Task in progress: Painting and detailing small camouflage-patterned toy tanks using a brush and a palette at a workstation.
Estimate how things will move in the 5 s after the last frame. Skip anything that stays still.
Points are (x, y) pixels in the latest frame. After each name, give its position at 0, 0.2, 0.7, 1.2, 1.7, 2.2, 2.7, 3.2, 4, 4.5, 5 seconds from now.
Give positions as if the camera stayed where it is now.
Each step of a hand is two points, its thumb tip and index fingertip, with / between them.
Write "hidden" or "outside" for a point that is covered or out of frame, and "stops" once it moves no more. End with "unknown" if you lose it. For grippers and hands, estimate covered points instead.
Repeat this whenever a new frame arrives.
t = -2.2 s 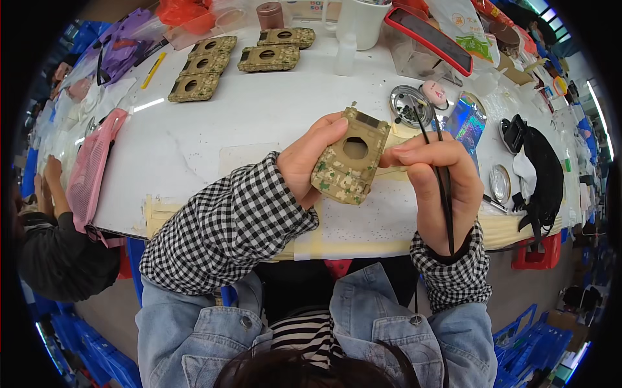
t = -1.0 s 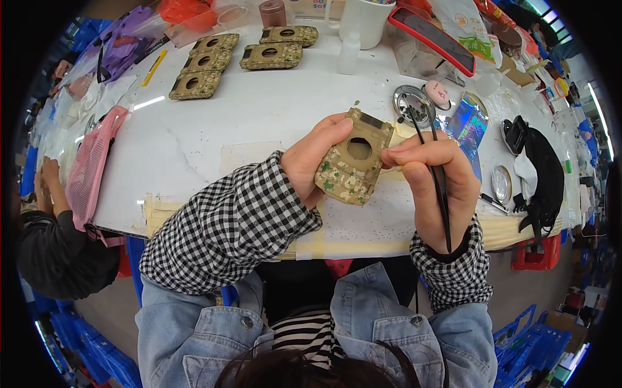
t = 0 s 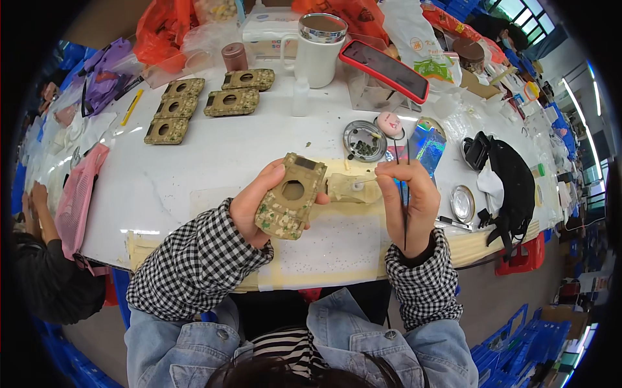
camouflage toy tank hull: (291, 196) (289, 199) (287, 197) (281, 181) (288, 176) (290, 176) stops
black tweezers: (403, 192) (401, 193) (400, 193) (392, 195) (379, 242) (352, 244) (344, 248) (345, 245) stops
thin needle applicator stick: (367, 178) (366, 178) (366, 177) (360, 179) (353, 187) stops
left hand: (279, 163)/(306, 164) (278, 164)/(306, 165) (277, 163)/(303, 164) (264, 149)/(301, 154) (270, 147)/(306, 150) (273, 151)/(305, 150) (279, 149)/(310, 159) (278, 149)/(310, 159) unknown
right hand: (380, 175)/(386, 172) (377, 178)/(384, 174) (377, 177)/(382, 171) (373, 176)/(378, 169) (365, 260)/(371, 205) (326, 260)/(328, 251) (319, 261)/(320, 253) unknown

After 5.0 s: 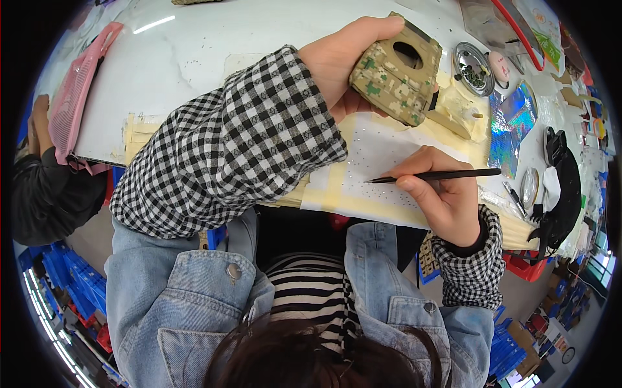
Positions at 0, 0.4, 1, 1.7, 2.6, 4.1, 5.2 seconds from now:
camouflage toy tank hull: (397, 69) (397, 70) (406, 63) (420, 71) (418, 72) (395, 27) (390, 22)
black tweezers: (435, 176) (437, 174) (499, 190) (524, 159) (517, 161) (563, 165) (557, 156)
left hand: (395, 25)/(417, 55) (397, 25)/(418, 56) (392, 26)/(425, 53) (401, 33)/(429, 76) (400, 30)/(427, 74) (350, 1)/(390, 24) (342, 1)/(383, 25)
right hand: (398, 182)/(397, 179) (400, 180)/(400, 177) (468, 187)/(466, 175) (469, 146)/(475, 130) (460, 149)/(468, 128) (560, 156)/(546, 124) (555, 142)/(538, 116)

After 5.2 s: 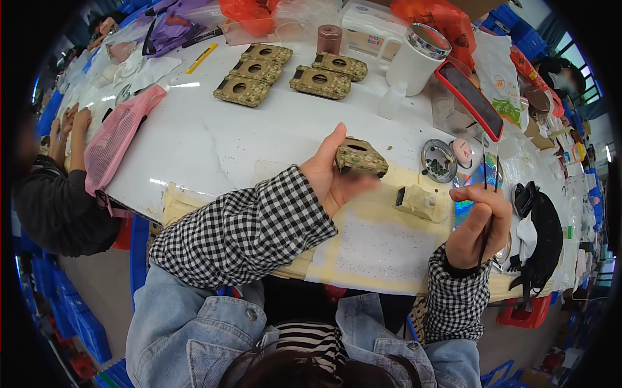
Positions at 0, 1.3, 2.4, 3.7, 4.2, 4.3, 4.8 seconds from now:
camouflage toy tank hull: (361, 157) (197, 135) (182, 119) stops
camouflage toy tank hull: (241, 91) (241, 91) (252, 114) (391, 162) (395, 171) (398, 175) (402, 179)
black tweezers: (488, 213) (487, 204) (491, 209) (457, 223) (493, 233) (491, 233) (467, 220)
thin needle applicator stick: hidden hidden hidden (432, 203) (457, 198) (454, 200) (427, 196)
left hand: (337, 125)/(364, 143) (194, 133)/(183, 110) (245, 133)/(245, 110) (372, 138)/(396, 145) (379, 145)/(402, 151) (384, 148)/(403, 149) (388, 152)/(402, 149)
right hand: (483, 205)/(472, 190) (479, 189)/(471, 181) (487, 188)/(475, 179) (439, 208)/(449, 194) (462, 203)/(475, 195) (460, 205)/(472, 195) (439, 198)/(446, 191)

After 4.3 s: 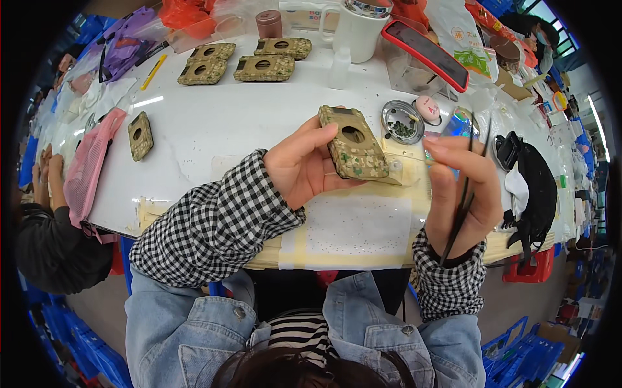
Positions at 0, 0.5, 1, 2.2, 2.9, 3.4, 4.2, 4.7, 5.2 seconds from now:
camouflage toy tank hull: (354, 144) (359, 147) hidden (343, 122) (349, 120) (349, 119) (348, 120) (348, 120) hidden
black tweezers: (466, 189) (436, 178) (435, 181) (421, 241) (371, 223) (369, 223) (375, 225) (368, 232) (368, 232)
thin needle applicator stick: (415, 158) (385, 159) (383, 159) (403, 168) stops
right hand: (424, 164)/(436, 149) (399, 159)/(406, 151) (396, 160)/(403, 152) (431, 276)/(425, 195) (346, 222)/(344, 215) (345, 223)/(343, 216) (349, 224)/(347, 217) (339, 230)/(340, 221) (341, 229)/(339, 221)

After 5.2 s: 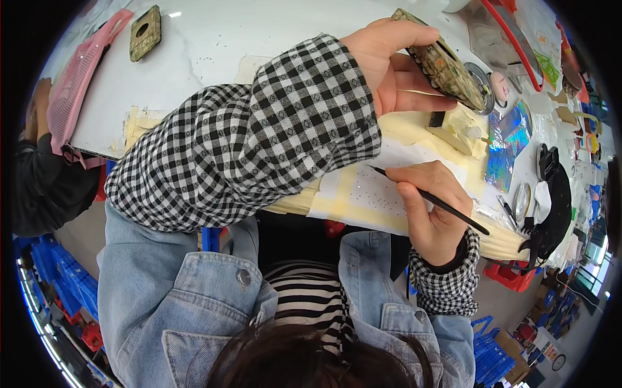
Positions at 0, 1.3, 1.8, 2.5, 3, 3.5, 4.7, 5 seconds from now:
black tweezers: (431, 198) (539, 166) (538, 165) (535, 166) (535, 166) (535, 166) (529, 172) (529, 175)
right hand: (397, 185)/(399, 174) (508, 134)/(500, 116) (503, 131)/(500, 114) (512, 136)/(495, 116) unknown

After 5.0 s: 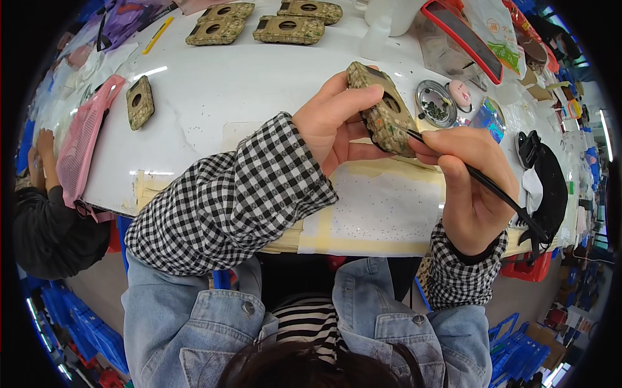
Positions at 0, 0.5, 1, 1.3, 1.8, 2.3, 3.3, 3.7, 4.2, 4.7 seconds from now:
black tweezers: (478, 176) (477, 172) (478, 173) (498, 170) (507, 258) outside (508, 248) (514, 206) (468, 179) (514, 198)
thin needle applicator stick: hidden hidden hidden hidden (446, 155) (446, 155) (446, 155) (446, 155) (447, 152) (482, 157)
left hand: (374, 81)/(384, 77) (373, 81)/(383, 77) (382, 85)/(383, 82) (370, 79)/(386, 80) (363, 79)/(389, 90) (356, 73)/(387, 87) (361, 76)/(389, 91) (358, 77)/(384, 90) (357, 81)/(386, 95) (364, 88)/(392, 103)
right hand: (434, 156)/(438, 139) (431, 154)/(437, 138) (432, 156)/(439, 138) (476, 162)/(470, 131) (546, 288)/(462, 273) outside (560, 319)/(481, 325) (498, 189)/(499, 183) (448, 157)/(459, 147) (484, 164)/(496, 154)

